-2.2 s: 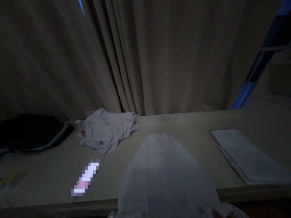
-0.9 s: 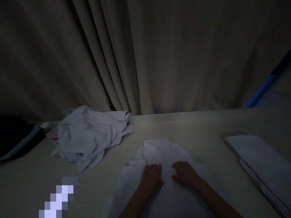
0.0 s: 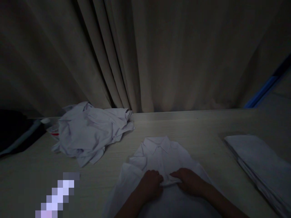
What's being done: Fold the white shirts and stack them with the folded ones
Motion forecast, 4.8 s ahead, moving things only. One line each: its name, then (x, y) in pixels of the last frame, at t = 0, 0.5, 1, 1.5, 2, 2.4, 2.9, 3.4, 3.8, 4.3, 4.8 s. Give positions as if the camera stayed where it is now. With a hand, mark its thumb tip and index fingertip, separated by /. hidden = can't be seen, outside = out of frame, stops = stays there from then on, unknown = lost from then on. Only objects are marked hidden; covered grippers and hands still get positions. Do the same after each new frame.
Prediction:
left hand: (161, 189)/(163, 184) (164, 188)/(170, 182) (161, 175)/(163, 171) (135, 166)/(132, 160) (123, 166)/(122, 166) (125, 165)/(125, 170) (123, 164)/(121, 171) (123, 164)/(121, 169) (122, 166)/(122, 161) (135, 171)/(137, 169) (136, 172)/(138, 162)
right hand: (180, 185)/(171, 176) (183, 182)/(174, 182) (173, 175)/(169, 170) (179, 161)/(175, 156) (199, 167)/(198, 165) (201, 164)/(201, 165) (202, 161)/(202, 164) (201, 160)/(201, 161) (202, 160)/(199, 155) (192, 169)/(187, 164) (189, 169)/(184, 160)

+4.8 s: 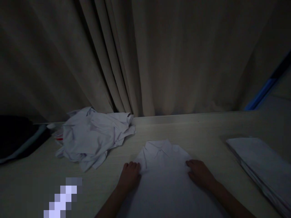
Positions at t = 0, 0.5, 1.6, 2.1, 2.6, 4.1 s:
white collared shirt: (165, 185) (166, 187) (165, 184) (167, 172) (163, 164) (160, 164)
left hand: (138, 176)/(141, 167) (137, 181)/(140, 167) (137, 175)/(138, 172) (138, 149)/(133, 154) (141, 146)/(143, 143) (145, 150)/(142, 143)
right hand: (192, 173)/(186, 164) (196, 178)/(190, 175) (191, 167)/(190, 168) (190, 148)/(191, 149) (177, 142)/(179, 143) (173, 146)/(173, 140)

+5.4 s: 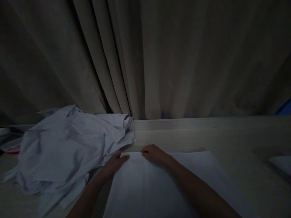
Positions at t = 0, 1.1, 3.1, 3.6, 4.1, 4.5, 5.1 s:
white collared shirt: (170, 189) (171, 191) (174, 216) stops
left hand: (129, 155)/(129, 157) (151, 174)/(146, 158) outside (134, 215)/(129, 192) (139, 199)/(133, 178) (139, 195)/(134, 175) outside
right hand: (143, 155)/(140, 156) (192, 167)/(193, 153) outside (211, 206)/(210, 184) (207, 191)/(208, 172) (204, 185)/(205, 168) outside

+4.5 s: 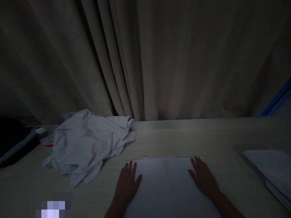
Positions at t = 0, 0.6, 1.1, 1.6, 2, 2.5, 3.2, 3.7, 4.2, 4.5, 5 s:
left hand: (140, 177)/(136, 164) outside/(131, 217) (143, 213)/(139, 193) (151, 190)/(147, 175) (138, 177)/(134, 166) (138, 180)/(133, 167) (142, 208)/(137, 188) outside/(123, 208) outside/(116, 217) (127, 201)/(120, 187) (119, 180)/(119, 186)
right hand: (189, 172)/(192, 159) outside outside/(207, 203) (157, 186)/(158, 170) (173, 172)/(176, 159) (179, 173)/(183, 160) (182, 194)/(185, 175) outside/(202, 202) outside/(217, 205) (201, 191)/(204, 177) (206, 172)/(209, 179)

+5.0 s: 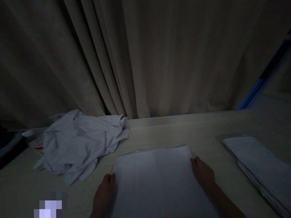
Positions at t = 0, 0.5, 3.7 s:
left hand: (114, 174)/(114, 180) (112, 174)/(113, 179) (159, 181)/(158, 170)
right hand: (191, 159)/(193, 165) (195, 158)/(195, 163) (188, 152)/(184, 146)

